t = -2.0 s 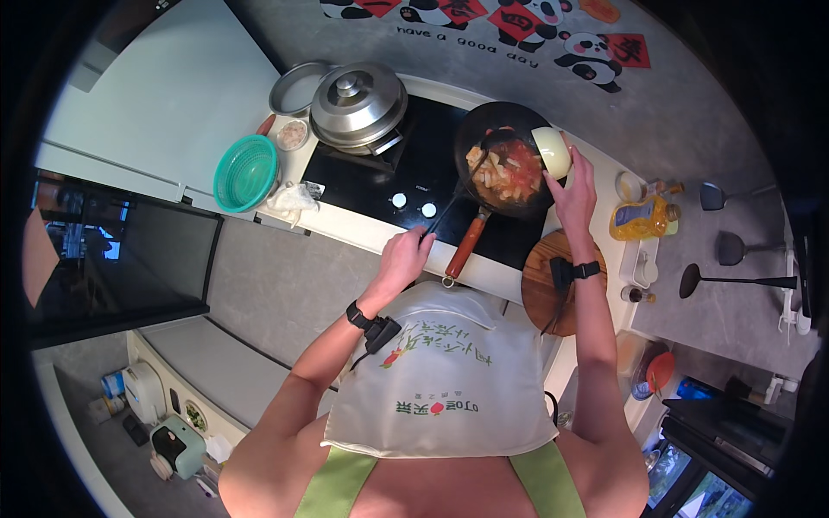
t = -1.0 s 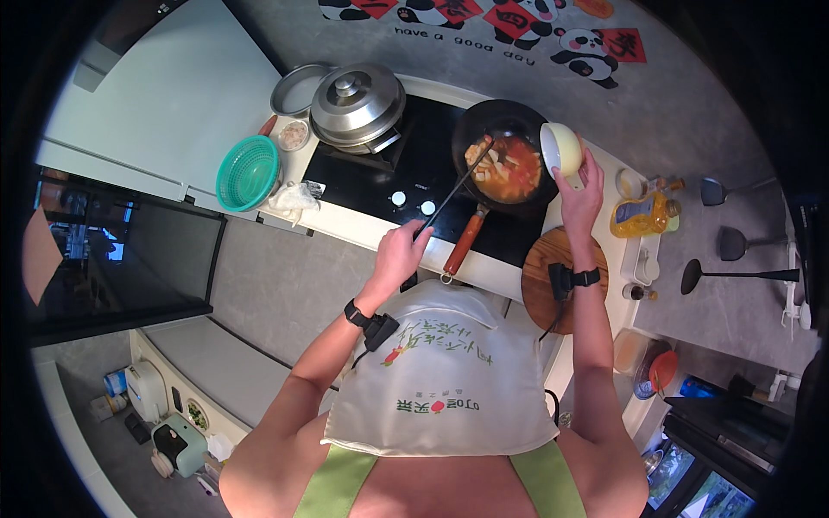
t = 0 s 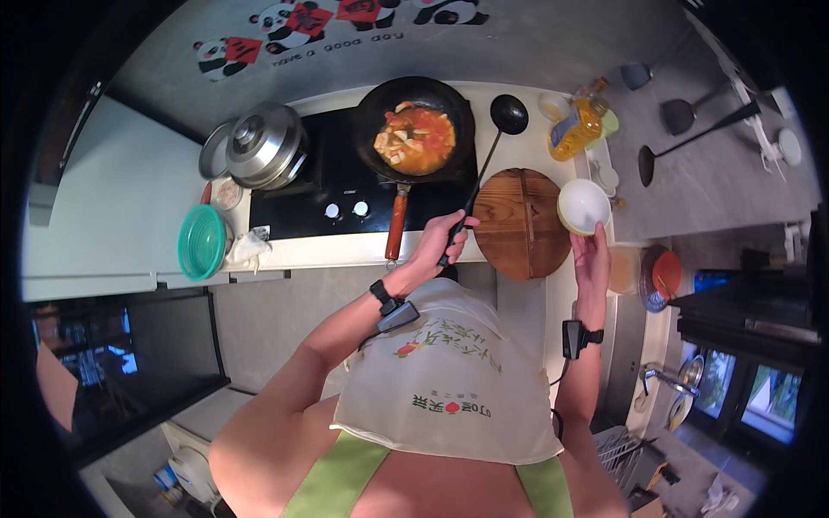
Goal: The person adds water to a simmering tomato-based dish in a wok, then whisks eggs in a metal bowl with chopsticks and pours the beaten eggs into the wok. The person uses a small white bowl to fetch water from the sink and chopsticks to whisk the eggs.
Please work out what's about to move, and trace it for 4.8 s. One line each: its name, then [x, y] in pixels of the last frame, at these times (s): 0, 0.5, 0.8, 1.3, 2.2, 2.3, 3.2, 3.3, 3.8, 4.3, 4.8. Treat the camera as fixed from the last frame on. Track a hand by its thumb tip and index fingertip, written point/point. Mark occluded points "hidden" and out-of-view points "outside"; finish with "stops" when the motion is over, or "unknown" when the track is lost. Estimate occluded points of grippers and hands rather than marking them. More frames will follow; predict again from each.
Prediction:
small white bowl: [584, 207] [600, 320] [612, 338] [607, 349] [626, 364] [626, 363] [620, 362] stops
black ladle: [482, 175] [510, 184] [520, 181] [594, 264] stops
left hand: [460, 213]/[475, 225] [500, 208]/[505, 218] [507, 205]/[508, 215] [593, 307]/[582, 308] [624, 357]/[617, 357] [623, 356]/[618, 357] [616, 355]/[612, 355] stops
right hand: [599, 225]/[588, 219] [606, 342]/[599, 333] [616, 363]/[610, 352] [613, 368]/[606, 355] [626, 382]/[639, 386] stops

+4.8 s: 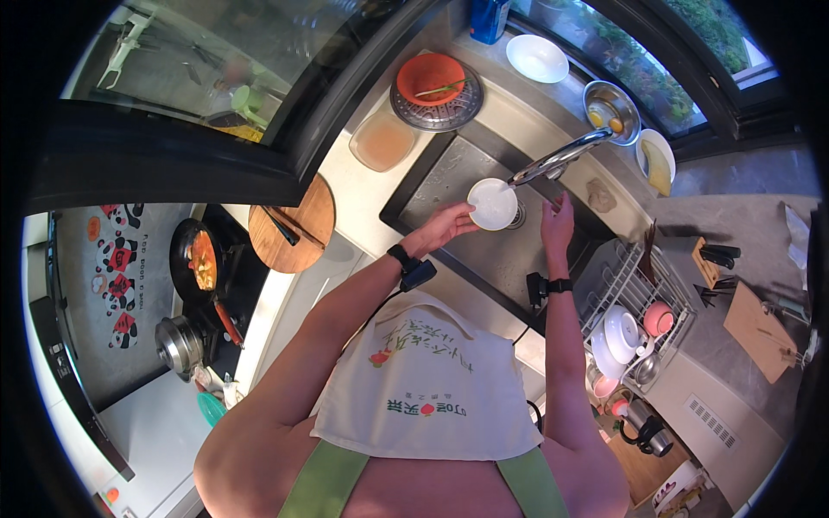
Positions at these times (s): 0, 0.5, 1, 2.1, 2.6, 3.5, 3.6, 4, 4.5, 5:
small white bowl: [492, 203] [492, 205] [492, 206] [495, 203] [478, 208] [273, 244] [249, 247] [201, 250] [198, 258] [189, 249]
left hand: [473, 207]/[478, 207] [472, 208]/[478, 208] [471, 209]/[478, 208] [473, 206]/[482, 206] [454, 212]/[465, 213] [259, 332]/[274, 326] [253, 330]/[264, 322] [238, 321]/[246, 324] stops
right hand: [545, 202]/[564, 192] [544, 202]/[563, 193] [544, 202]/[563, 192] [545, 200]/[563, 191] [531, 205]/[529, 200] [279, 242]/[282, 235] [251, 244]/[256, 237] [199, 244]/[207, 241] [192, 249]/[201, 247] [182, 246]/[193, 237]

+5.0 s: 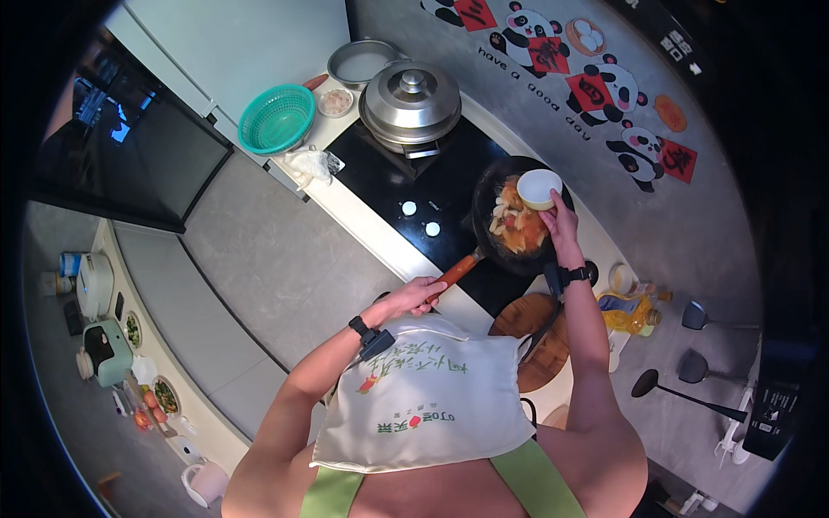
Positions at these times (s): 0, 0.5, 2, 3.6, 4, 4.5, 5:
small white bowl: [539, 189] [584, 214] [577, 245] [489, 402] [483, 447] [508, 476] [511, 488]
left hand: [445, 285]/[445, 294] [445, 285]/[446, 293] [445, 282]/[446, 291] [481, 383]/[475, 390] [486, 437]/[480, 437] [512, 470]/[505, 465] [514, 482]/[509, 478]
right hand: [552, 191]/[548, 197] [594, 216]/[590, 222] [575, 253]/[595, 239] [503, 418]/[497, 404] [491, 462]/[484, 447] [493, 512]/[488, 504] [503, 504]/[497, 496]

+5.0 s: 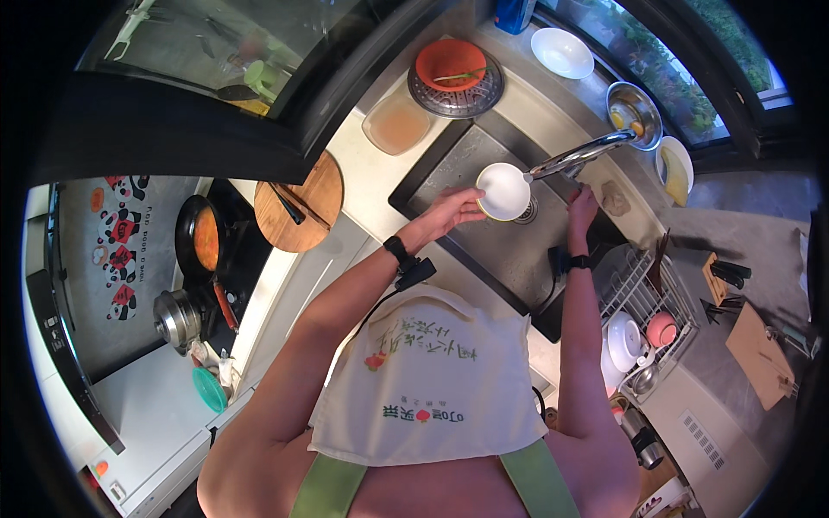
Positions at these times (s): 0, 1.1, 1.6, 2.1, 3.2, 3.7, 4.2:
small white bowl: [503, 192] [510, 191] [466, 219] [304, 255] [191, 264] [194, 218] [159, 220]
left hand: [481, 192]/[487, 195] [488, 192]/[495, 194] [444, 213]/[461, 217] [277, 272]/[300, 264] [243, 290]/[248, 290] stops
right hand: [584, 182]/[575, 188] [575, 191]/[569, 204] [513, 204]/[495, 211] [344, 224]/[340, 228] [201, 242]/[211, 231] [205, 205]/[209, 185] [173, 207]/[162, 194]

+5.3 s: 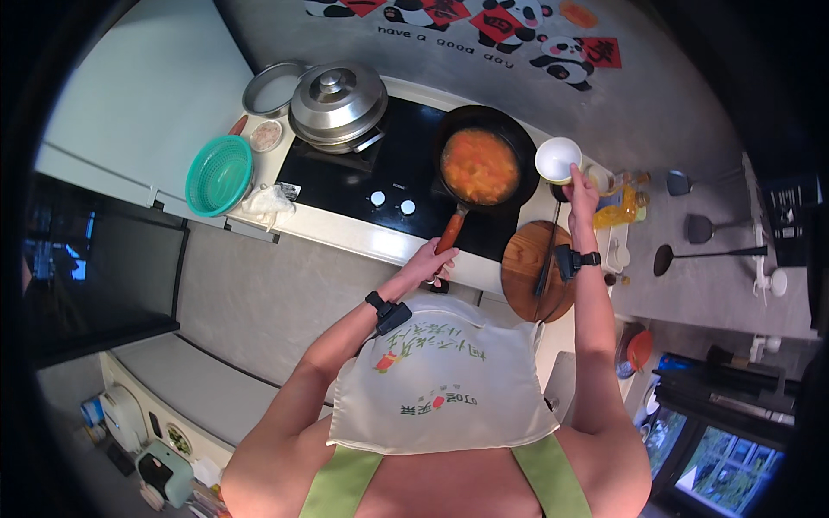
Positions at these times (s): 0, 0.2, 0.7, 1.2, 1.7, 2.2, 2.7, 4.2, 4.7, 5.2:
small white bowl: [558, 161] [568, 231] [572, 319] [586, 306] stops
black ladle: [552, 238] [552, 238] [552, 238] [552, 238] [553, 233] [553, 232] [562, 233] [562, 340] stops
round wooden lid: [540, 271] [540, 271] [540, 271] [540, 271] [540, 271] [540, 271] [540, 271] [540, 271] [539, 270] [557, 242]
left hand: [457, 249]/[451, 249] [448, 252]/[446, 252] [440, 249]/[439, 251] [441, 247]/[441, 250] [445, 251]/[443, 253] [445, 252]/[442, 255] [444, 250]/[444, 255] [444, 246]/[442, 254] [441, 246]/[440, 254] [453, 253]/[452, 253]
right hand: [570, 167]/[568, 169] [583, 242]/[575, 241] [574, 330]/[566, 323] [584, 316]/[573, 309] [534, 259]/[543, 261] [533, 263]/[544, 259] [547, 269]/[547, 272] [543, 364]/[548, 369] [534, 281]/[542, 279] [560, 258]/[563, 257]

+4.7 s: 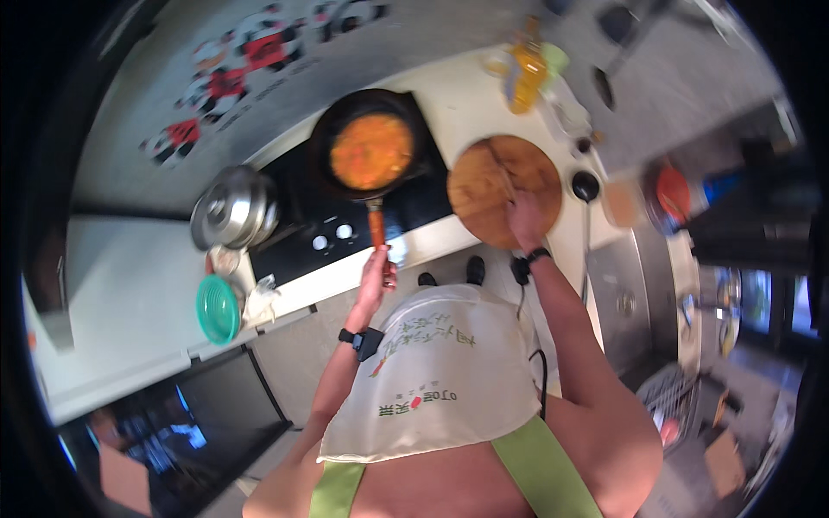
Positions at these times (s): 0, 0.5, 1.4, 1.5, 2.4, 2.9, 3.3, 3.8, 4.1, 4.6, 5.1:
round wooden lid: [504, 190] [488, 155] [365, 142] stops
left hand: [381, 246]/[392, 250] [391, 246]/[398, 243] [386, 244]/[395, 238] [387, 244]/[396, 239] [362, 288]/[377, 291] [397, 318]/[395, 316] [417, 343]/[413, 338] [478, 326]/[478, 318] [520, 309]/[522, 299] [534, 276]/[532, 273] [535, 273]/[531, 273]
right hand: [510, 203]/[516, 195] [507, 167]/[512, 163] [386, 133]/[385, 125] [386, 132]/[385, 124] [523, 205]/[526, 199] [569, 345]/[570, 341] [562, 410]/[560, 406] [581, 423]/[579, 418] [647, 407]/[644, 400] [702, 335]/[696, 331] [718, 301]/[711, 301]

